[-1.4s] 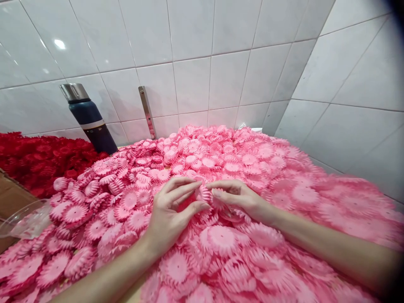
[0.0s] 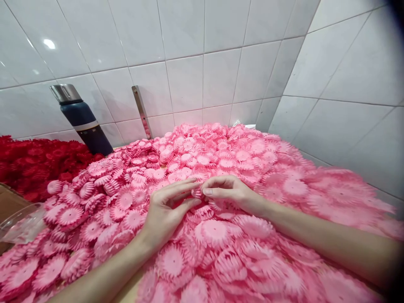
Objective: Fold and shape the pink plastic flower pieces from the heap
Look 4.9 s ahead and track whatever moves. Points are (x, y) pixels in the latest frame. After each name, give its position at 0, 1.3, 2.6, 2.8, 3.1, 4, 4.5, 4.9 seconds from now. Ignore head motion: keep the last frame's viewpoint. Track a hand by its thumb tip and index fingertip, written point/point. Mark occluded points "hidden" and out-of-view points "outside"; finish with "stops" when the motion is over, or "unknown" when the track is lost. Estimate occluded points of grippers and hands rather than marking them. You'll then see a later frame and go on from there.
pink plastic flower piece: (197, 194) (200, 194) (201, 195) (199, 194) (198, 191) (205, 199) (201, 194) (197, 190)
left hand: (200, 202)/(201, 185) (201, 202)/(203, 183) (203, 204)/(205, 188) (200, 201)/(202, 187) (193, 191)/(190, 181) (192, 193)/(189, 178) (188, 187)/(185, 177) (196, 196)/(193, 180)
right hand: (204, 195)/(203, 195) (205, 194)/(205, 191) (205, 196)/(206, 189) (204, 195)/(207, 191) (204, 197)/(209, 191) (206, 196)/(211, 191) (205, 195)/(211, 200) (214, 198)/(216, 193)

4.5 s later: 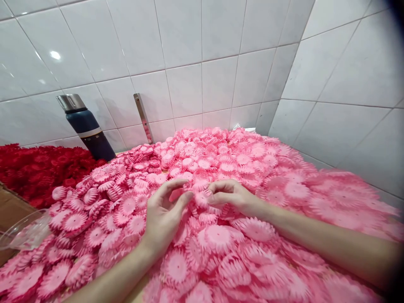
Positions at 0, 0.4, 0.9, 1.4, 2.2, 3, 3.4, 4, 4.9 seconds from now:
left hand: (190, 192)/(186, 181) (198, 201)/(194, 185) (203, 207)/(205, 192) (205, 208)/(206, 192) (207, 212)/(209, 195) (197, 202)/(198, 189) (182, 186)/(177, 180) (200, 206)/(201, 185) (205, 211)/(207, 192)
right hand: (207, 199)/(213, 205) (215, 203)/(218, 197) (209, 202)/(208, 205) (208, 200)/(208, 206) (210, 197)/(210, 203) (208, 201)/(209, 205) (214, 201)/(214, 207) (209, 200)/(211, 199) (208, 201)/(209, 206)

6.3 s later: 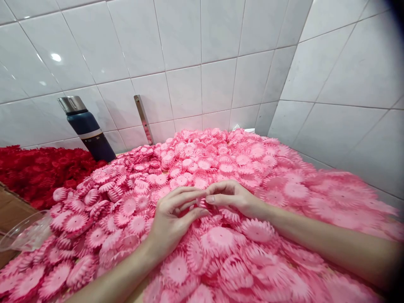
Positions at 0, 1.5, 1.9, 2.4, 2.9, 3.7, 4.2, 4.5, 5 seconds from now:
left hand: (206, 212)/(207, 194) (202, 205)/(198, 187) (207, 212)/(206, 192) (209, 213)/(207, 193) (209, 214)/(206, 192) (203, 205)/(205, 190) (204, 206)/(206, 191) stops
right hand: (207, 201)/(205, 203) (209, 195)/(213, 201) (208, 199)/(209, 206) stops

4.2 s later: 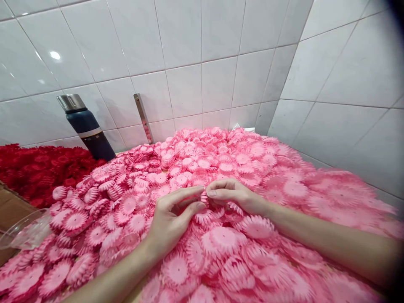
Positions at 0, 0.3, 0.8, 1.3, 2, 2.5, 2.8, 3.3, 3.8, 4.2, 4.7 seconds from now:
pink plastic flower piece: (205, 197) (205, 198) (205, 199) (204, 199) (201, 192) (200, 192) (198, 194) (196, 191) (205, 198) stops
left hand: (204, 204)/(206, 189) (204, 204)/(207, 189) (206, 207)/(208, 190) (204, 207)/(209, 198) (194, 198)/(194, 193) (195, 199)/(191, 187) (197, 202)/(193, 191) (195, 197)/(191, 183) (204, 207)/(206, 193) stops
right hand: (209, 196)/(211, 202) (208, 196)/(211, 202) (209, 197)/(209, 202) (208, 200)/(208, 203) (213, 199)/(214, 204) (208, 191)/(209, 197) (204, 198)/(211, 205) (216, 203)/(215, 195) (208, 195)/(207, 201) stops

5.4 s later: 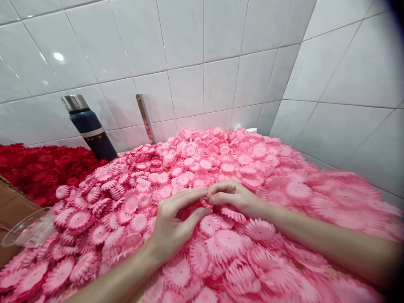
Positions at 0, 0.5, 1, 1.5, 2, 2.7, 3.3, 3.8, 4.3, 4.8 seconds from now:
pink plastic flower piece: (206, 202) (206, 198) (203, 195) (202, 194) (203, 197) (204, 197) (203, 198) (203, 196) (203, 194) (196, 191)
left hand: (208, 211)/(211, 193) (205, 207)/(205, 189) (206, 207)/(204, 186) (203, 205)/(204, 185) (203, 206)/(207, 189) (202, 204)/(205, 188) (204, 206)/(203, 179) (204, 205)/(206, 187) (205, 202)/(204, 197) (189, 189)/(190, 194)

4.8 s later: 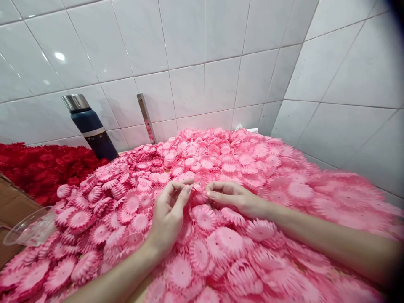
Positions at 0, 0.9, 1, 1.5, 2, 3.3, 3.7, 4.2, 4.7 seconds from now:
pink plastic flower piece: (198, 190) (204, 195) (204, 194) (202, 194) (202, 195) (203, 196) (203, 197) (202, 195) (196, 189)
left hand: (191, 188)/(192, 193) (200, 198)/(203, 193) (201, 198)/(203, 193) (203, 197)/(203, 200) (202, 196)/(204, 202) (205, 201)/(207, 207) (202, 201)/(207, 208) (191, 193)/(193, 200) (180, 185)/(185, 190)
right hand: (208, 194)/(208, 202) (208, 192)/(205, 201) (207, 195)/(202, 202) (207, 199)/(201, 203) (206, 198)/(202, 206) (207, 201)/(207, 212) (207, 202)/(206, 212) (209, 189)/(214, 203) (210, 188)/(215, 203)

